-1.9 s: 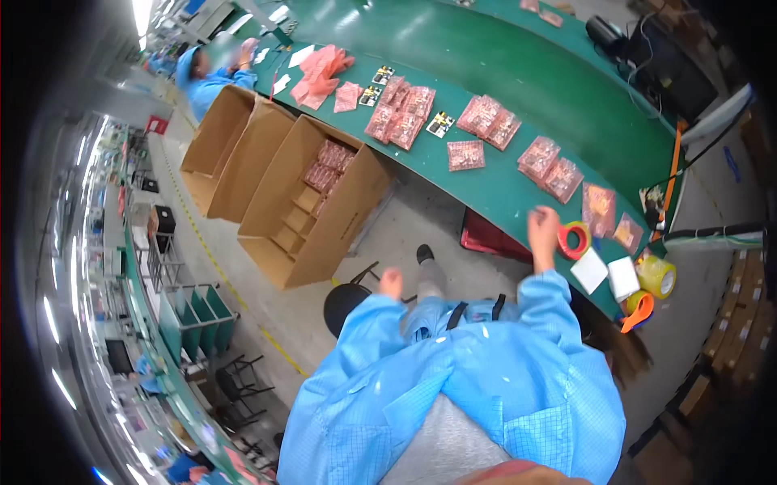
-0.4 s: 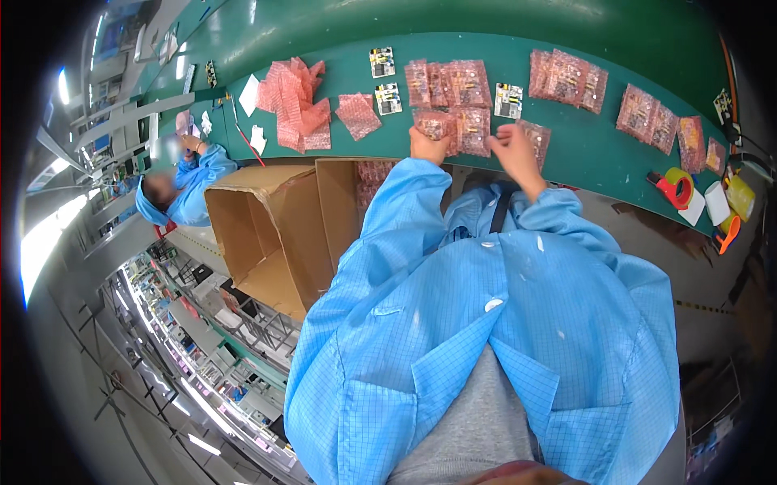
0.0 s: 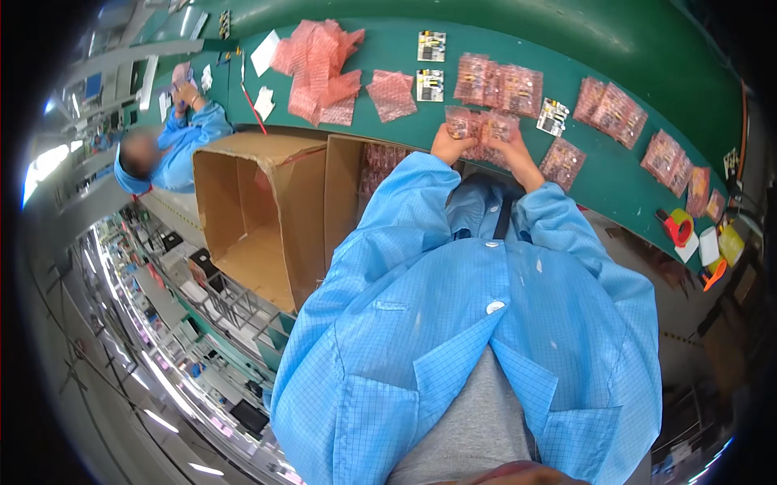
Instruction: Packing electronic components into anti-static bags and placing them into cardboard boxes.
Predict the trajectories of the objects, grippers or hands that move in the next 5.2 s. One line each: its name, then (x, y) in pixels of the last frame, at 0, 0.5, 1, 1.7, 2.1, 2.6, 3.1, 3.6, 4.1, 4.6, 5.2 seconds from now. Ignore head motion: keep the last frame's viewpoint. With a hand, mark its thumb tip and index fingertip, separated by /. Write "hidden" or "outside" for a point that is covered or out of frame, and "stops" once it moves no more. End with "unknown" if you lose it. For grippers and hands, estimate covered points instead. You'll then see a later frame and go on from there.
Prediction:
bunch of bagged circuit boards: (481, 131) (471, 185) (422, 245) (374, 215) stops
bunch of bagged circuit boards: (499, 85) (499, 85) (499, 85) (499, 85) (499, 85) (499, 85) (499, 85) (497, 86) (484, 97) (468, 159) (384, 258)
left hand: (478, 144)/(467, 126) (453, 189)/(460, 168) (429, 251)/(415, 223) (377, 218)/(369, 209) (384, 214)/(374, 204) (402, 226)/(388, 207) (420, 215)/(417, 212) (480, 86)/(447, 68) (482, 104)/(457, 85) (434, 173)/(445, 154) (383, 254)/(377, 246)
right hand: (489, 138)/(498, 123) (499, 186)/(497, 156) (446, 237)/(446, 205) (390, 220)/(392, 211) (399, 213)/(400, 214) (426, 240)/(425, 236) (425, 244)/(426, 240) (517, 93)/(533, 85) (492, 99)/(511, 82) (492, 148)/(482, 137) (398, 250)/(403, 236)

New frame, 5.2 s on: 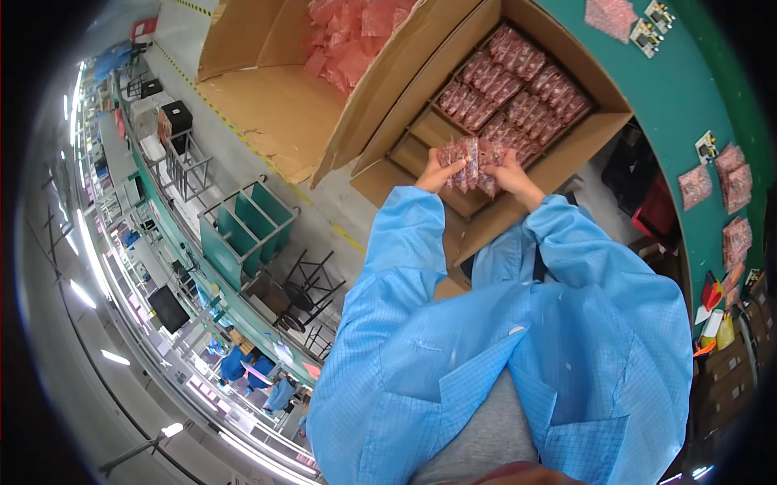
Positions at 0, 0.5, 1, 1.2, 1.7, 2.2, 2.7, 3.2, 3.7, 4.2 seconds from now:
bunch of bagged circuit boards: (474, 164) (441, 132) stops
bunch of bagged circuit boards: (733, 178) (733, 178) (733, 178) (733, 178) (733, 178) (733, 178) (730, 181) (744, 191) (745, 207) (563, 184)
left hand: (464, 158)/(452, 144) (438, 137)/(425, 119) (442, 138)/(429, 117) (449, 148)/(440, 125) (454, 156)/(460, 139) (629, 135)/(630, 123) (726, 183)/(714, 137) (736, 164)/(733, 161) (728, 196)/(732, 174) (546, 187)/(534, 156)
right hand: (486, 162)/(497, 150) (450, 143)/(457, 138) (461, 146)/(461, 144) (488, 164)/(484, 162) (549, 193)/(538, 189) (732, 210)/(728, 207) (732, 185)/(729, 177) (745, 209)/(739, 193) (743, 209)/(746, 197) (579, 183)/(580, 164)

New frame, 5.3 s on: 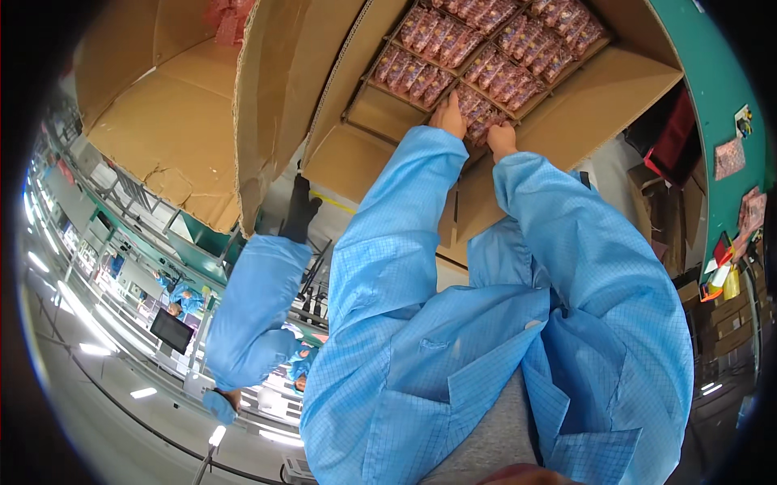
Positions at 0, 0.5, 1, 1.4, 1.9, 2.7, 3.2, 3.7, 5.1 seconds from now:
bunch of bagged circuit boards: (477, 115) (469, 110) (411, 109) (411, 109) (411, 109) (411, 109) (411, 109) (411, 109) hidden
pair of bare circuit boards: (762, 241) (762, 241) (762, 241) (762, 241) (760, 230) (756, 214) hidden hidden (759, 161)
left hand: (466, 118)/(451, 92) (495, 139)/(490, 115) (460, 128)/(456, 115) (539, 79)/(518, 74) (624, 97)/(586, 92) (623, 129)/(602, 117) (617, 139)/(602, 128) (632, 112)/(615, 98) unknown
right hand: (489, 126)/(490, 122) (506, 139)/(498, 132) (707, 221)/(704, 218) (751, 242)/(750, 238) (757, 220)/(750, 242) (758, 208)/(755, 228) unknown

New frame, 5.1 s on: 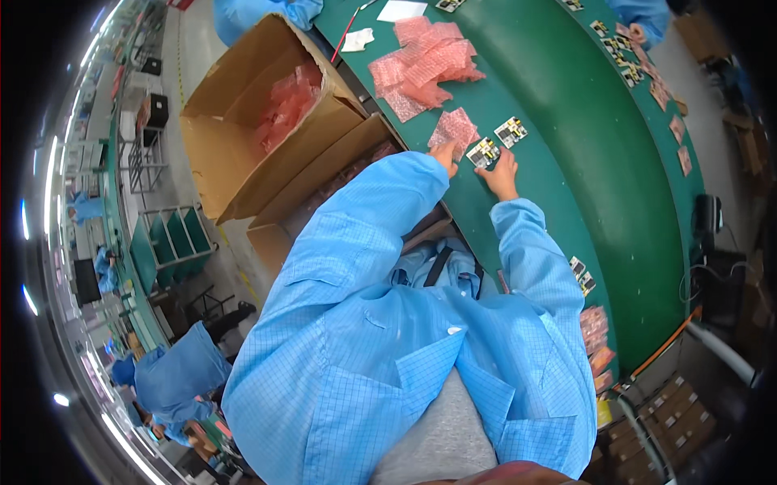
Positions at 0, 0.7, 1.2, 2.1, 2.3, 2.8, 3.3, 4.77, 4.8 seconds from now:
small circuit board: (483, 153) (500, 166) (512, 197) (511, 217) (520, 207) (504, 205) (510, 205) (497, 215) (495, 214)
pink bubble bag: (454, 130) (454, 130) (454, 130) (486, 199) (478, 196) (477, 190) (496, 192) (497, 215) (495, 214)
left hand: (455, 161)/(457, 141) (513, 229)/(511, 227) (480, 199)/(479, 193) (485, 200)/(482, 194) (484, 201)/(481, 198) (485, 200)/(486, 195) (492, 206)/(495, 201) (491, 216)/(483, 210) (488, 218)/(479, 209)
right hand: (480, 168)/(505, 145) (489, 174)/(511, 168) (503, 199)/(520, 199) (512, 230)/(519, 223) (520, 224)/(528, 216) (511, 219)/(517, 203) (513, 216)/(519, 206) (510, 270)/(518, 282) (504, 267)/(513, 278)

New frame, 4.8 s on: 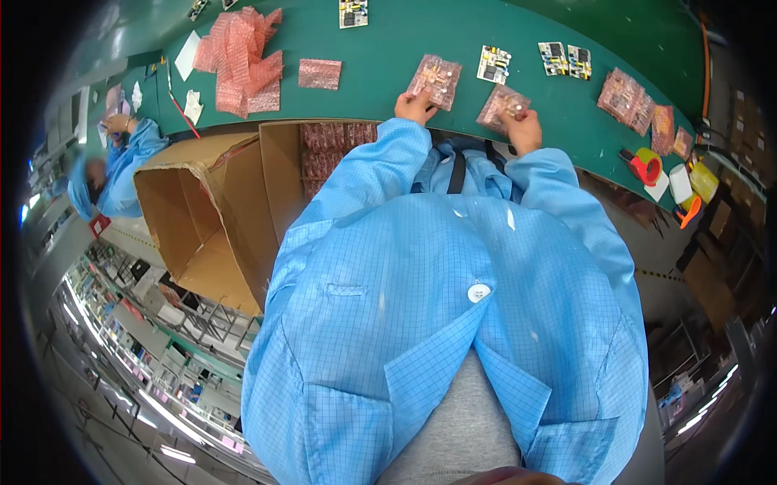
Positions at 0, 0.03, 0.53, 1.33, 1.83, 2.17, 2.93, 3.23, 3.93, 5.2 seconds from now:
single bagged circuit board: (503, 109) (494, 109) (444, 79) (446, 18) stops
small circuit board: (435, 81) (432, 82) (406, 63) (405, 15) stops
small circuit board: (494, 64) (494, 64) (494, 64) (496, 60) (484, 81) (475, 88) (468, 93) (463, 84) (452, 89) (468, 67)
pink bubble bag: (435, 81) (432, 82) (406, 63) (405, 15) stops
pink bubble bag: (319, 74) (319, 74) (319, 74) (332, 81) (403, 83) (415, 85) (415, 83) (413, 84) (430, 76) (468, 67)
left hand: (429, 89)/(420, 89) (428, 92)/(416, 92) (420, 82)/(392, 61) (353, 84)/(338, 80) (390, 83)/(378, 74) (409, 95)/(414, 79) (432, 93)/(433, 84) (428, 88)/(428, 84) (435, 89)/(435, 84) (462, 65)/(441, 51)
right hand: (499, 113)/(519, 115) (491, 115)/(511, 116) (440, 82)/(465, 74) (493, 77)/(516, 48) (495, 97)/(500, 64) (476, 101)/(495, 81) (480, 106)/(489, 88) (472, 101)/(485, 81) (461, 105)/(471, 82) (476, 83)/(488, 68)

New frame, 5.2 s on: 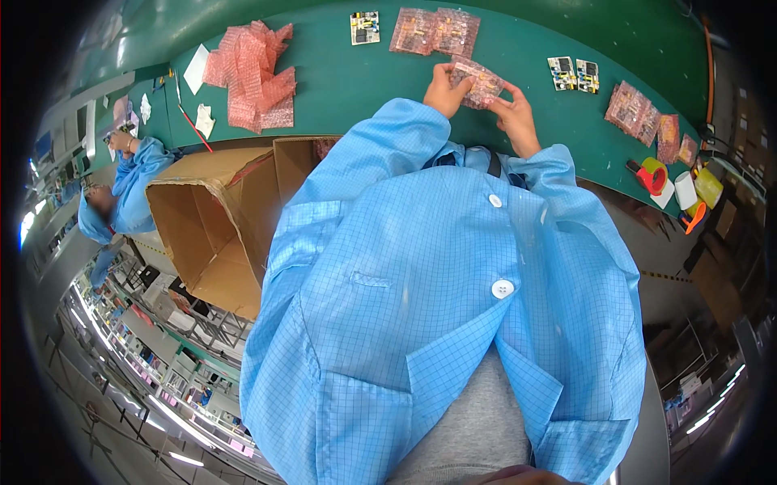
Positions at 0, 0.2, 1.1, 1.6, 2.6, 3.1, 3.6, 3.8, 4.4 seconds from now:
small circuit board: (478, 85) (482, 79) (494, 53) (494, 50) stops
small circuit board: (364, 28) (364, 28) (364, 28) (367, 29) (466, 101) (468, 108) (474, 103) (467, 93) (455, 101)
pink bubble bag: (478, 85) (482, 79) (494, 53) (494, 50) stops
pink bubble bag: hidden hidden (273, 118) (278, 102) (408, 98) (420, 105) (412, 103) stops
left hand: (472, 82)/(450, 67) (478, 77)/(457, 66) (481, 63)/(482, 65) (296, 83)/(267, 105) (402, 100)/(388, 95) (428, 106)/(428, 99) (438, 103)/(436, 96) (438, 104)/(436, 100) (432, 104)/(430, 100)
right hand: (487, 101)/(498, 85) (494, 96)/(502, 81) (516, 40)/(513, 31) (382, 38)/(374, 9) (474, 104)/(478, 91) (483, 117)/(482, 106) (485, 116)/(485, 106) (479, 106)/(481, 94) (470, 108)/(472, 103)

